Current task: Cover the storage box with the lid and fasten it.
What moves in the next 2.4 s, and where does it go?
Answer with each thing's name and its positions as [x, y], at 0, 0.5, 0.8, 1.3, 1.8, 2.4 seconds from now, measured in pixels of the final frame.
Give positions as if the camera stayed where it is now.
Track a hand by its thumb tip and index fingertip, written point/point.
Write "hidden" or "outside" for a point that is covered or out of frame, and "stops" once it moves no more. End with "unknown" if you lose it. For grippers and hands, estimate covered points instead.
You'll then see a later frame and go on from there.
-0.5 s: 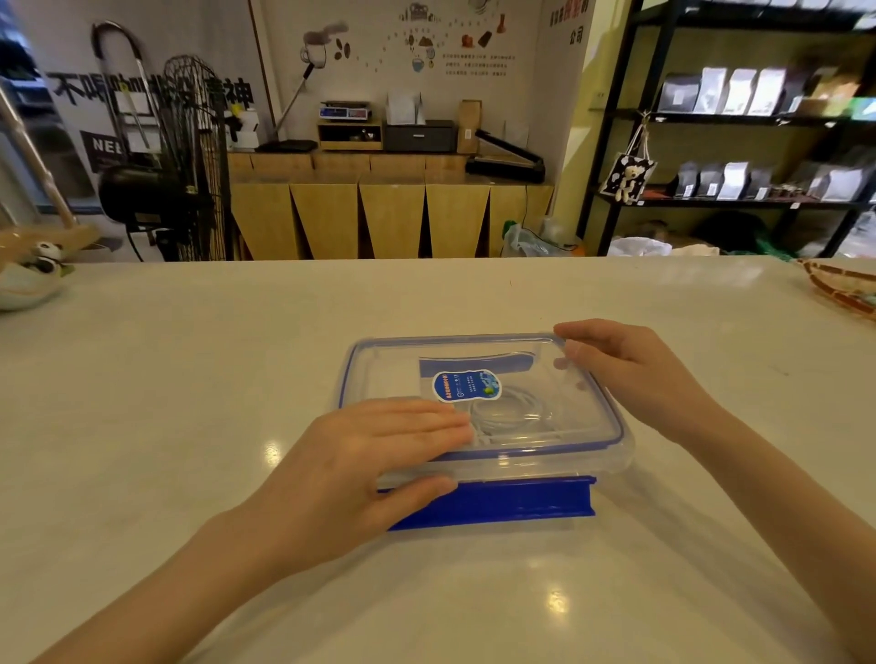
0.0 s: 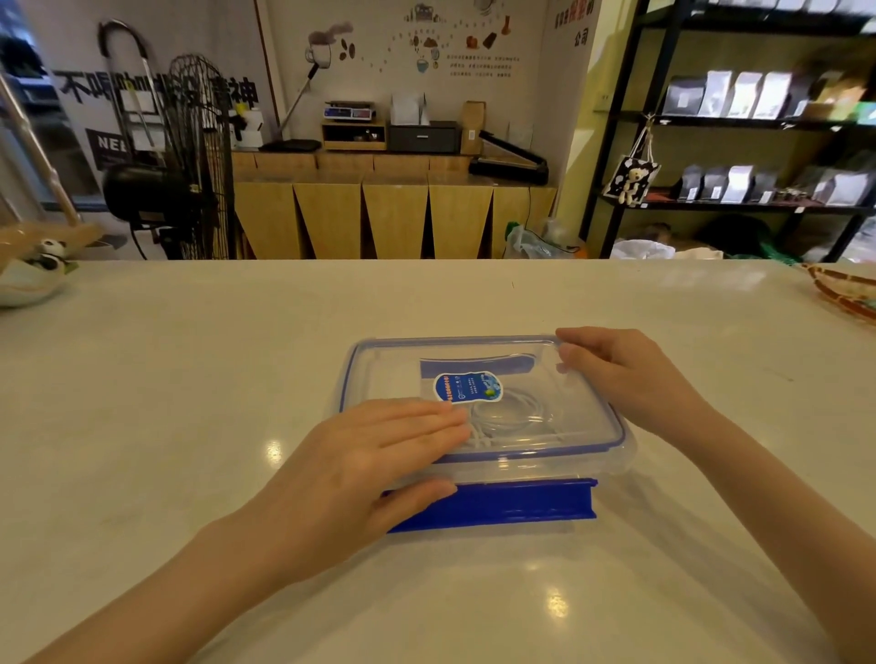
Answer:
left hand: [458, 480]/[469, 429] [446, 513]/[466, 429] [462, 501]/[469, 441] [474, 485]/[483, 441] [471, 338]/[453, 318] [476, 334]/[460, 352]
right hand: [560, 339]/[548, 322] [519, 547]/[495, 431] [523, 471]/[495, 419] [524, 439]/[497, 428] [461, 335]/[459, 333] [464, 332]/[464, 345]

